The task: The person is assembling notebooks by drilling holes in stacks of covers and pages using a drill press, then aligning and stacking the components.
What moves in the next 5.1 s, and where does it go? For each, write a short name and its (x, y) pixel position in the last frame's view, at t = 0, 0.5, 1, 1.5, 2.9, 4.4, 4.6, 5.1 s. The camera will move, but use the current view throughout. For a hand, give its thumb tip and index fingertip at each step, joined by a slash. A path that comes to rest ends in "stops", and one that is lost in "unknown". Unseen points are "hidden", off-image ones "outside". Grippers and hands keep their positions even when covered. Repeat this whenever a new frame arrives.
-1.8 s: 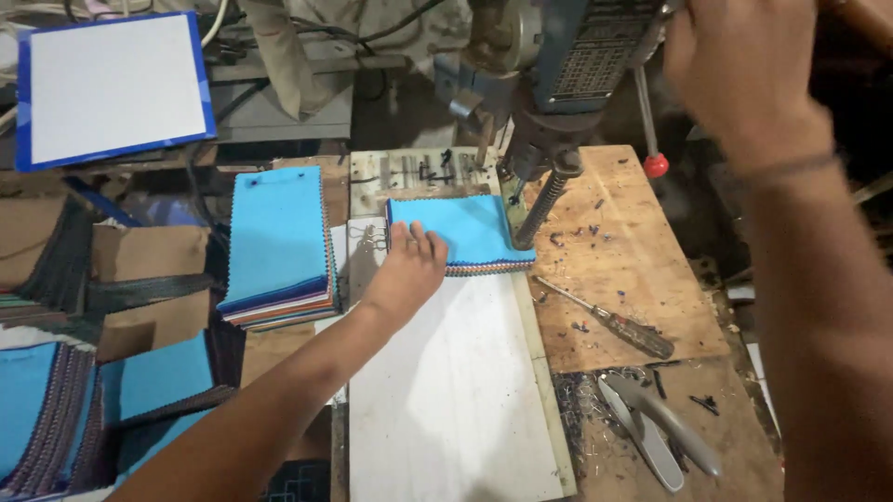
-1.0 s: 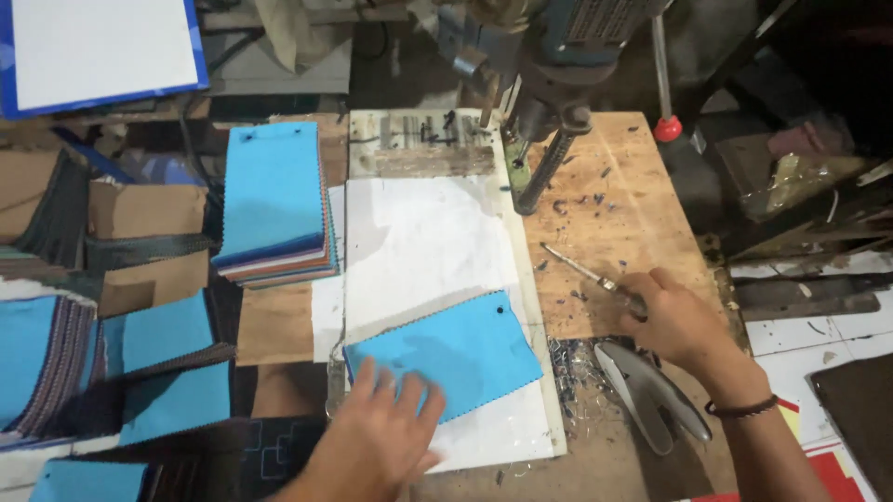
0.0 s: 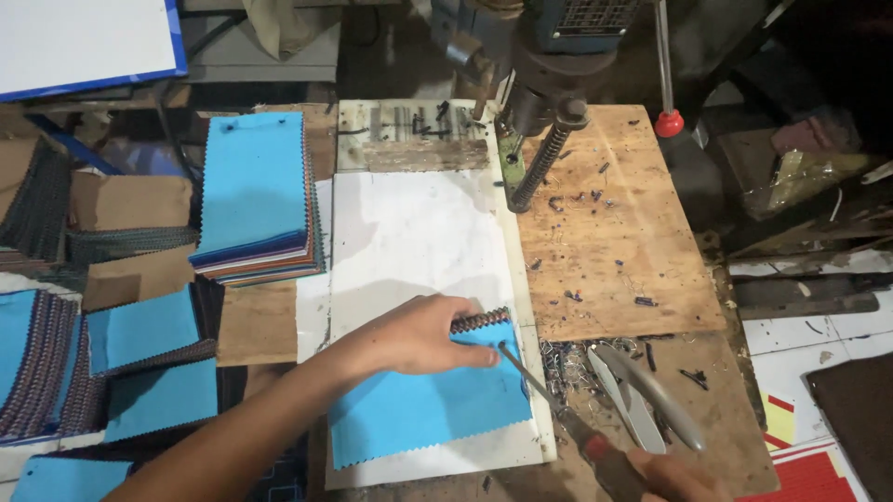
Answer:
stack of fabric swatches with blue and green faces: (430, 390) (429, 392) (432, 390) (434, 388) (447, 353) (432, 368) (429, 374) (433, 378)
screwdriver: (579, 430) (562, 419) (610, 420) hidden (562, 338) stops
left hand: (497, 358)/(475, 345) (494, 352)/(479, 320) (495, 345)/(480, 315) (492, 342)/(482, 325) (377, 401)/(358, 337) (347, 354)/(334, 337) (363, 356)/(307, 379) (381, 371)/(347, 351)
right hand: (596, 460)/(603, 476) (558, 468)/(571, 458) (595, 410)/(608, 366) (522, 312)/(520, 287) (535, 362)/(528, 308) (502, 363)/(528, 344) (492, 359)/(532, 384) (485, 358)/(528, 343)

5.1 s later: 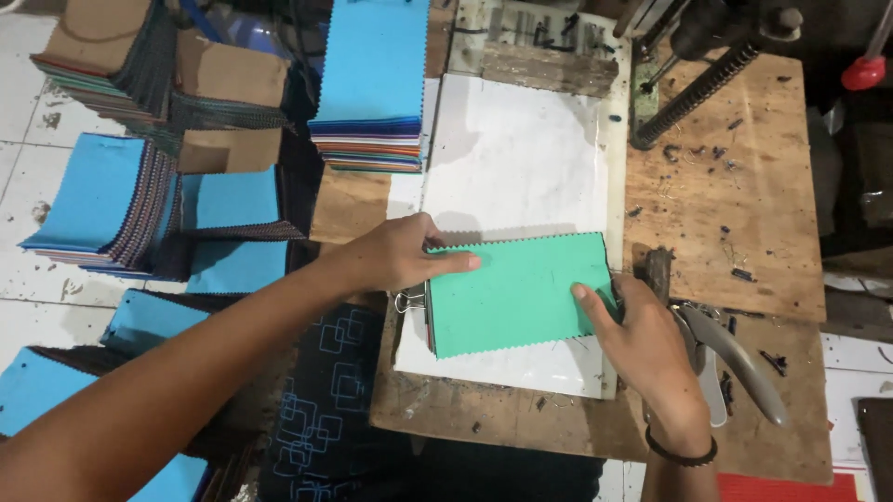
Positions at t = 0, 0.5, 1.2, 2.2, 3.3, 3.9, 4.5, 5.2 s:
stack of fabric swatches with blue and green faces: (518, 293) (519, 291) (514, 291) (522, 277) (574, 117) (567, 119) stops
left hand: (479, 269)/(435, 250) (466, 255)/(440, 221) (432, 291)/(407, 238) (454, 345)/(441, 263) (498, 157)/(514, 109) (497, 155)/(504, 106) (495, 153)/(502, 104) (549, 164)/(545, 100)
right hand: (577, 285)/(614, 284) (585, 280)/(617, 282) (594, 267)/(607, 262) (595, 240)/(596, 213) (673, 121)/(674, 104) (667, 121)/(669, 109) (661, 123)/(662, 115) (654, 120)/(656, 116)

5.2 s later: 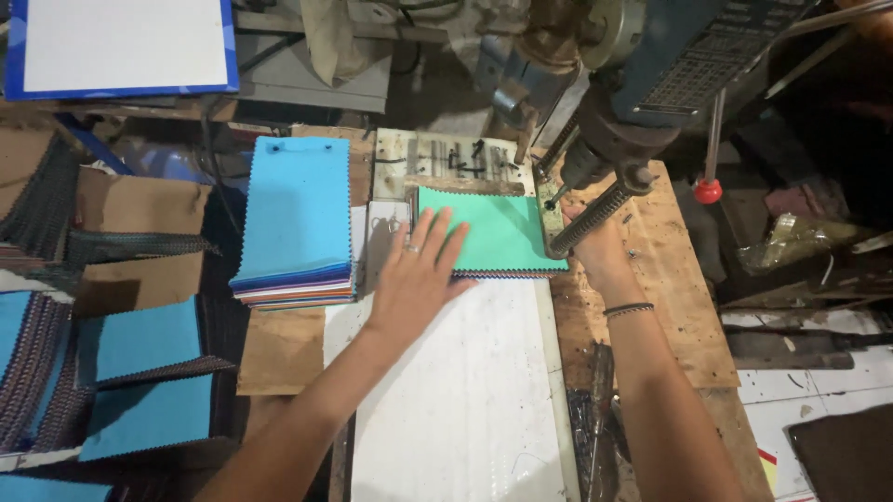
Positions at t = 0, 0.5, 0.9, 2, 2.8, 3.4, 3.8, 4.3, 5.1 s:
drill press feed handle with red knobs: (721, 98) (721, 98) (721, 98) (721, 98) (721, 98) (721, 98) (721, 98) (721, 98) (753, 65)
left hand: (479, 284)/(466, 228) (448, 278)/(463, 227) (406, 286)/(443, 245) (463, 198)/(407, 193) (454, 192)/(367, 163) (449, 279)/(443, 231) (471, 283)/(462, 211) stops
right hand: (563, 225)/(563, 220) (561, 224)/(561, 222) (561, 222)/(562, 223) (554, 215)/(559, 220) (563, 211)/(562, 211) (572, 203)/(564, 199) (577, 200)/(563, 193) (609, 196)/(584, 182) (825, 50)/(844, 98)

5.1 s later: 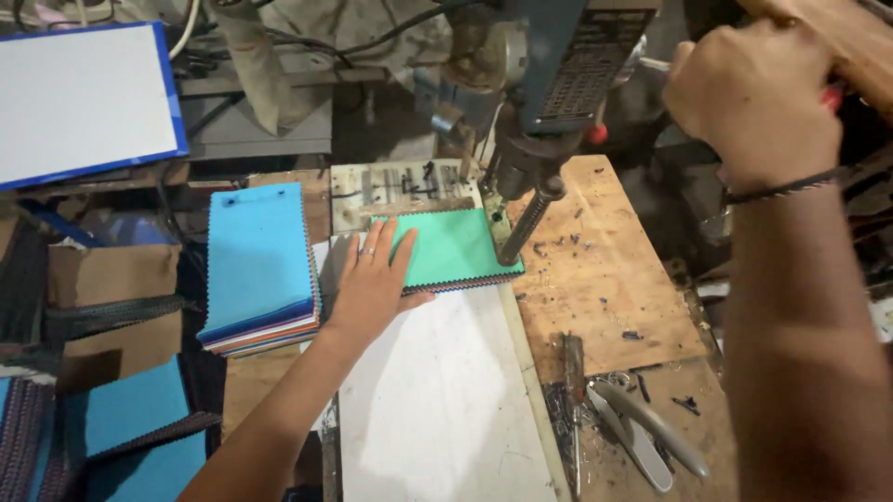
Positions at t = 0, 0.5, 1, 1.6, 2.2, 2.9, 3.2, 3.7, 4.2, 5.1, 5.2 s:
drill press feed handle with red knobs: (645, 63) (648, 52) (654, 19) (663, 36) (672, 43) (659, 53) (659, 54) (660, 58) stops
right hand: (690, 45)/(721, 82) outside outside (808, 44)/(763, 38) outside/(816, 8) (827, 29)/(791, 45) (819, 38)/(784, 50) (813, 44)/(787, 60) (831, 47)/(789, 55) (822, 65)/(787, 71) (820, 71)/(782, 77)

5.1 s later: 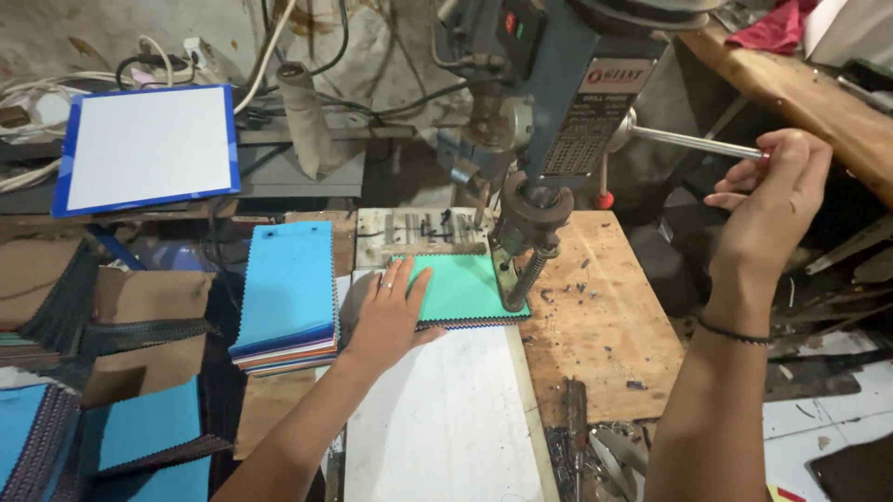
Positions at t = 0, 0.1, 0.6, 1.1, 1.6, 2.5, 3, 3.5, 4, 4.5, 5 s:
drill press feed handle with red knobs: (659, 135) (658, 135) (662, 134) (647, 141) (646, 134) (643, 138) stops
right hand: (797, 141)/(769, 145) (796, 146)/(765, 149) (767, 131)/(768, 115) (673, 135)/(670, 37) (668, 134)/(707, 174) (667, 139)/(707, 187) (670, 141)/(714, 195) (668, 141)/(741, 185) (666, 143)/(728, 193) (665, 145)/(721, 201) (667, 146)/(724, 202)

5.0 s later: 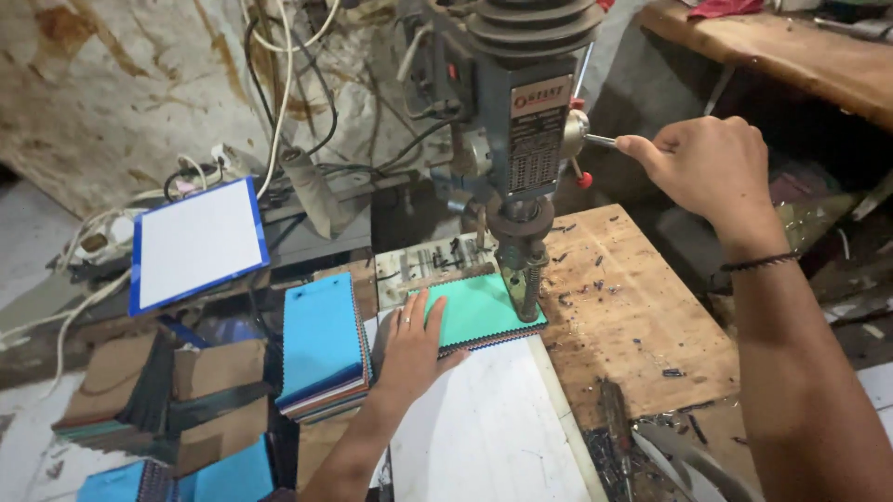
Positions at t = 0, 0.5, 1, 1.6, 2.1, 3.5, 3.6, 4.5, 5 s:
drill press feed handle with red knobs: (596, 139) (596, 141) (600, 144) (609, 146) (612, 148) (611, 151) (610, 151) (608, 157) (609, 159)
right hand: (621, 137)/(688, 175) (625, 142)/(671, 177) (645, 132)/(665, 182) (667, 135)/(667, 188) (669, 139)/(667, 193) (668, 141)/(666, 204) (667, 142)/(662, 203) (661, 159)/(641, 207) (651, 161)/(651, 218)

